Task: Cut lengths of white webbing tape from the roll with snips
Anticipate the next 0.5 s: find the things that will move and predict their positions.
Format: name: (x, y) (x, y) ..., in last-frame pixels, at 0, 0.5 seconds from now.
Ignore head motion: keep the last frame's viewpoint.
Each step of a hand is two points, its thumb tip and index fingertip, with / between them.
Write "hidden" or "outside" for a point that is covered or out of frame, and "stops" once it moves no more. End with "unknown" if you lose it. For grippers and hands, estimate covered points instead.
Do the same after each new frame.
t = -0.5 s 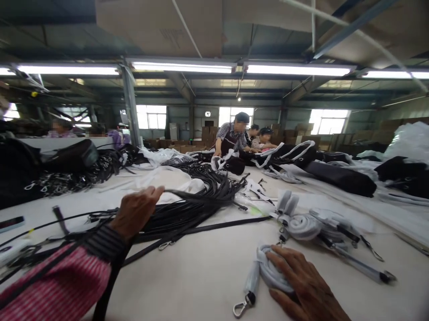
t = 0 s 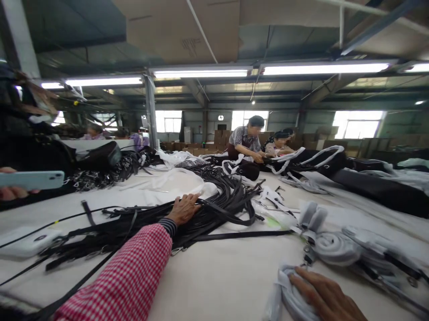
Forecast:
long black strap: (204, 205) (217, 226)
left hand: (198, 200)/(201, 193) (207, 237)/(210, 215)

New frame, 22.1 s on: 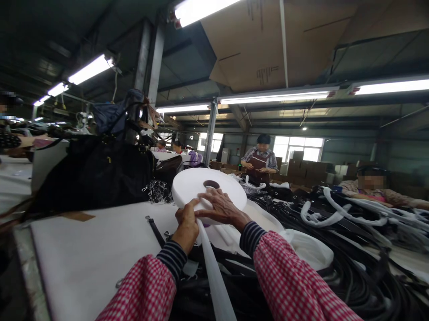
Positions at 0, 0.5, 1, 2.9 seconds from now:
white webbing tape roll: (209, 192) (208, 193) (210, 193) (173, 207)
left hand: (200, 200)/(196, 198) (198, 200)/(194, 201) (195, 197)/(191, 198) (164, 214)/(155, 216)
right hand: (194, 215)/(198, 197) (234, 196)/(242, 186) unknown

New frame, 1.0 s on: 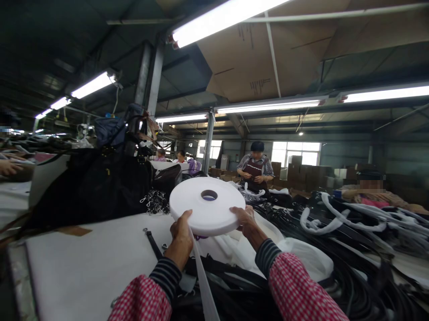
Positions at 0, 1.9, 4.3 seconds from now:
white webbing tape roll: (207, 203) (171, 218) (220, 235)
purple plastic bottle: hidden (222, 206) (221, 215)
left hand: (192, 208)/(188, 209) (162, 226)/(152, 229) outside/(241, 305)

